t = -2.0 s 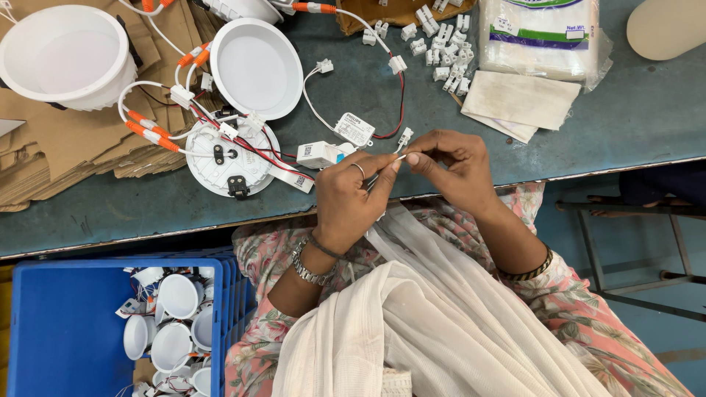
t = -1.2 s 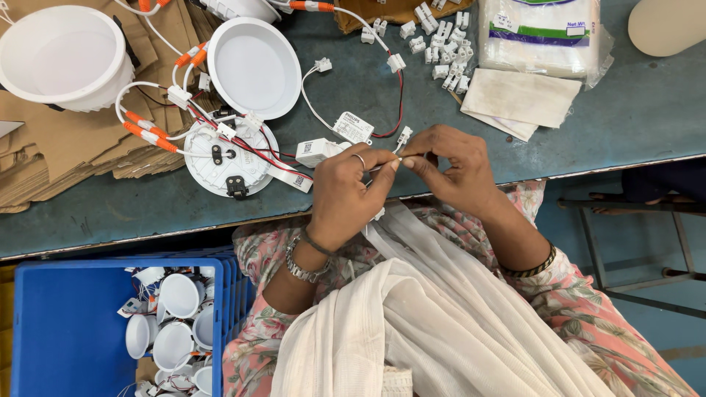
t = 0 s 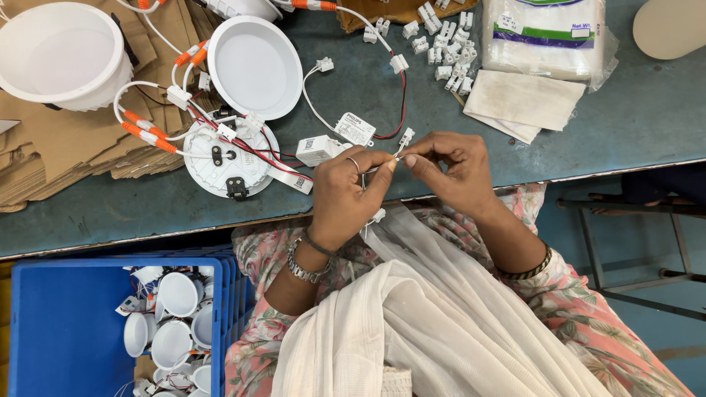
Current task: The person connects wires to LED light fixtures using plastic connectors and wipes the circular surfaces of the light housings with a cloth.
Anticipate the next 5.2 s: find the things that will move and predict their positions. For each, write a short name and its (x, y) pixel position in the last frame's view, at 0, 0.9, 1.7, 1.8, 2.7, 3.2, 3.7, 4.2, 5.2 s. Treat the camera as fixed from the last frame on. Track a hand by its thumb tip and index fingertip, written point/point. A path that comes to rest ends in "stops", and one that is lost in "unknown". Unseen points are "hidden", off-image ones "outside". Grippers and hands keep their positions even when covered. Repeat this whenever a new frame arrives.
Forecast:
small white push connector: hidden hidden hidden hidden hidden hidden (421, 124) (410, 157) (408, 152)
left hand: (388, 166)/(389, 158) (393, 165)/(393, 160) (396, 173)/(395, 168) (396, 173)/(394, 168) (394, 169)/(393, 168) (390, 166)/(387, 154) (384, 164)/(373, 167) (385, 167)/(384, 167) (391, 163)/(389, 152)
right hand: (409, 158)/(406, 157) (404, 154)/(408, 152) (414, 161)/(406, 171) (414, 161)/(406, 171) (404, 156)/(398, 163) (445, 90)/(446, 67) (422, 131)/(422, 114) (411, 166)/(403, 147) (407, 161)/(408, 144)

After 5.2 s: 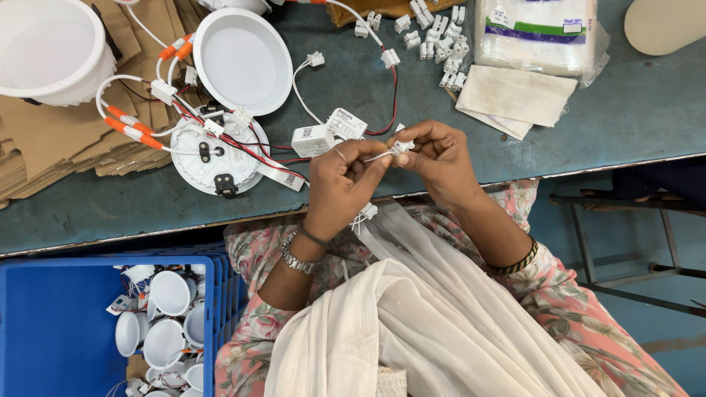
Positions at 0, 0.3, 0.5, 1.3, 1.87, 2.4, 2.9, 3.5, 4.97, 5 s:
white LED driver with QR code: (312, 140) (312, 140) (312, 140) (312, 140) (312, 140) (312, 140) (312, 140) (357, 116) (300, 136) (300, 136)
white LED driver with printed label and wires: hidden hidden hidden hidden (323, 183) (323, 183) (332, 180) (349, 198) (347, 185) (344, 185)
small white push connector: (402, 148) (401, 151) (399, 154) (397, 146) (392, 135) (392, 135) hidden hidden hidden hidden
left hand: (385, 159)/(382, 148) (382, 156)/(380, 152) (382, 156)/(377, 158) (386, 153)/(381, 155) (275, 146)/(259, 121) (268, 197)/(260, 181) (342, 199)/(344, 179) (347, 156)/(308, 112) (375, 201)/(355, 170) (372, 201)/(354, 171)
right hand: (400, 157)/(402, 139) (412, 154)/(403, 141) (408, 157)/(400, 143) (394, 151)/(410, 135) (411, 104)/(414, 93) (377, 190)/(367, 187) (353, 162)/(359, 147) (376, 131)/(377, 121) (385, 172)/(385, 173) (388, 172)/(389, 174)

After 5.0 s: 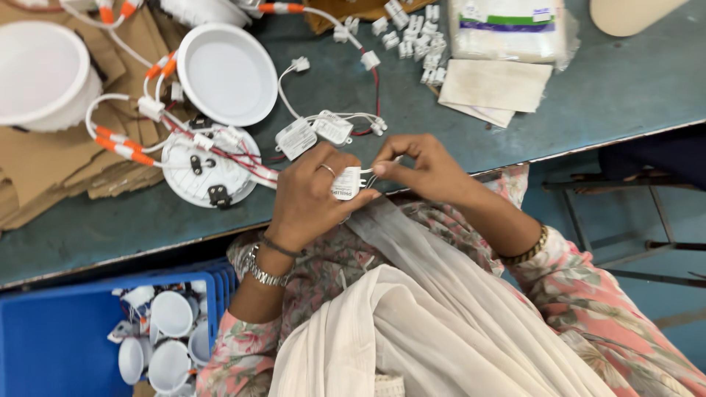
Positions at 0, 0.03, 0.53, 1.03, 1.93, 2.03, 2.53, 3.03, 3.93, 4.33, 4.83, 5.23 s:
white LED driver with printed label and wires: (345, 183) (343, 183) (323, 188) (303, 193) (297, 199) (297, 200) (294, 203) (292, 204) hidden hidden hidden (290, 208)
left hand: (374, 195)/(352, 167) (371, 196)/(351, 168) (381, 194)/(359, 153) (390, 164)/(387, 158) (362, 162)/(361, 160) (365, 160)/(364, 159) (372, 160)/(370, 155) (366, 164)/(363, 163) (358, 162)/(348, 166) (357, 156)/(351, 159) (356, 156)/(355, 161) (359, 162)/(355, 167)
right hand: (382, 167)/(382, 168) (385, 167)/(386, 168) (402, 158)/(409, 156) (402, 156)/(407, 151) (488, 87)/(486, 91) (438, 123)/(434, 125) (382, 151)/(375, 149) (396, 146)/(388, 138) (370, 157)/(365, 152) (370, 152)/(364, 151) (368, 159)/(364, 153) (379, 160)/(377, 153)

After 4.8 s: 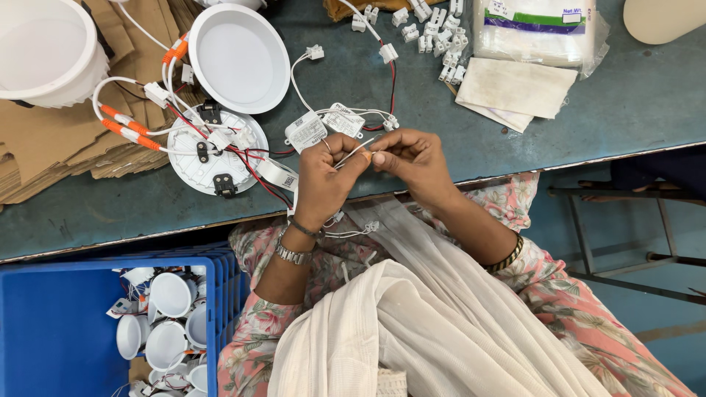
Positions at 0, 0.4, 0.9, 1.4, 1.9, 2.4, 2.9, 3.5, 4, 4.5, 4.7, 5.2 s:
left hand: (366, 153)/(365, 158) (369, 159)/(364, 164) (374, 162)/(368, 167) (372, 161)/(365, 166) (372, 165)/(365, 171) (365, 163)/(358, 167) (366, 165)/(358, 171) (374, 164)/(359, 180) (352, 168)/(341, 184) (372, 172)/(350, 186) (367, 170)/(346, 183) (381, 168)/(365, 179)
right hand: (377, 157)/(373, 150) (389, 158)/(387, 151) (393, 164)/(390, 159) (406, 146)/(404, 144) (384, 172)/(386, 159) (402, 155)/(408, 149) (399, 157)/(405, 155) (387, 167)/(394, 157) (418, 165)/(423, 165) (387, 176)/(393, 170) (398, 160)/(402, 159) (395, 167)/(394, 161)

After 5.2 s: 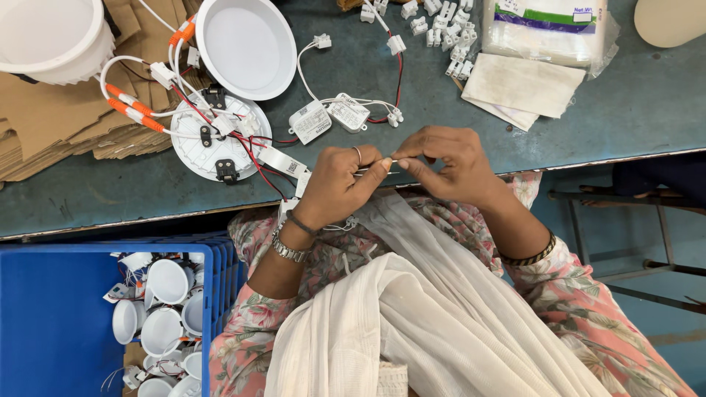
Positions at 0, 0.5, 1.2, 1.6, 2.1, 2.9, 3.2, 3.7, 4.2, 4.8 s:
left hand: (388, 162)/(371, 172) (387, 148)/(377, 163) (391, 150)/(392, 151) (397, 152)/(398, 147) (393, 145)/(393, 142) (387, 148)/(387, 149) (387, 150)/(386, 149) (390, 152)/(388, 150) (391, 153)/(388, 151) (392, 158)/(390, 158)
right hand: (401, 162)/(400, 156) (409, 168)/(402, 134) (405, 145)/(403, 143) (406, 145)/(403, 143) (407, 145)/(404, 126) (414, 141)/(407, 130) (410, 143)/(405, 136) (411, 144)/(413, 143) (412, 142)/(405, 142) (405, 145)/(400, 157)

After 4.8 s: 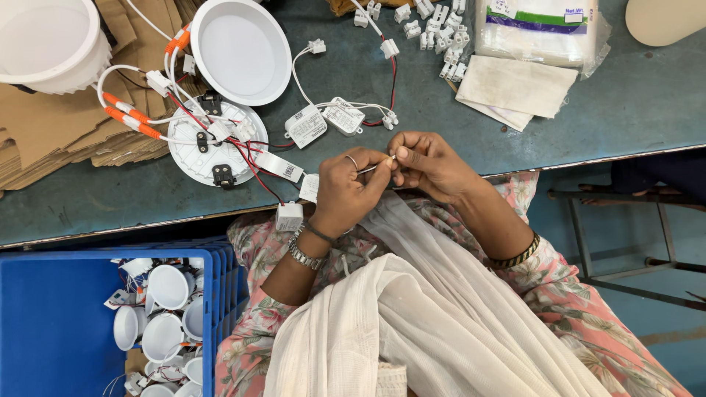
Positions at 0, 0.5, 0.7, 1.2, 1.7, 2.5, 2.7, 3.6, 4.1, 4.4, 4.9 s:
small white push connector: hidden hidden hidden hidden hidden (420, 115) (419, 118) (401, 156) stops
left hand: (387, 162)/(386, 161) (387, 158)/(386, 158) (387, 162)/(385, 161) (391, 163)/(387, 162) (385, 162)/(384, 154) (374, 161)/(370, 162) (372, 159)/(368, 161) (373, 161)/(369, 162) (376, 163)/(373, 162) (381, 163)/(376, 163) (385, 159)/(378, 162)
right hand: (401, 149)/(396, 160) (405, 148)/(399, 156) (403, 148)/(399, 156) (401, 148)/(396, 158) (402, 146)/(398, 154) (416, 123)/(427, 110) (417, 125)/(420, 109) (402, 163)/(394, 145) (398, 167)/(388, 142) (396, 162)/(397, 129) (399, 164)/(398, 144)

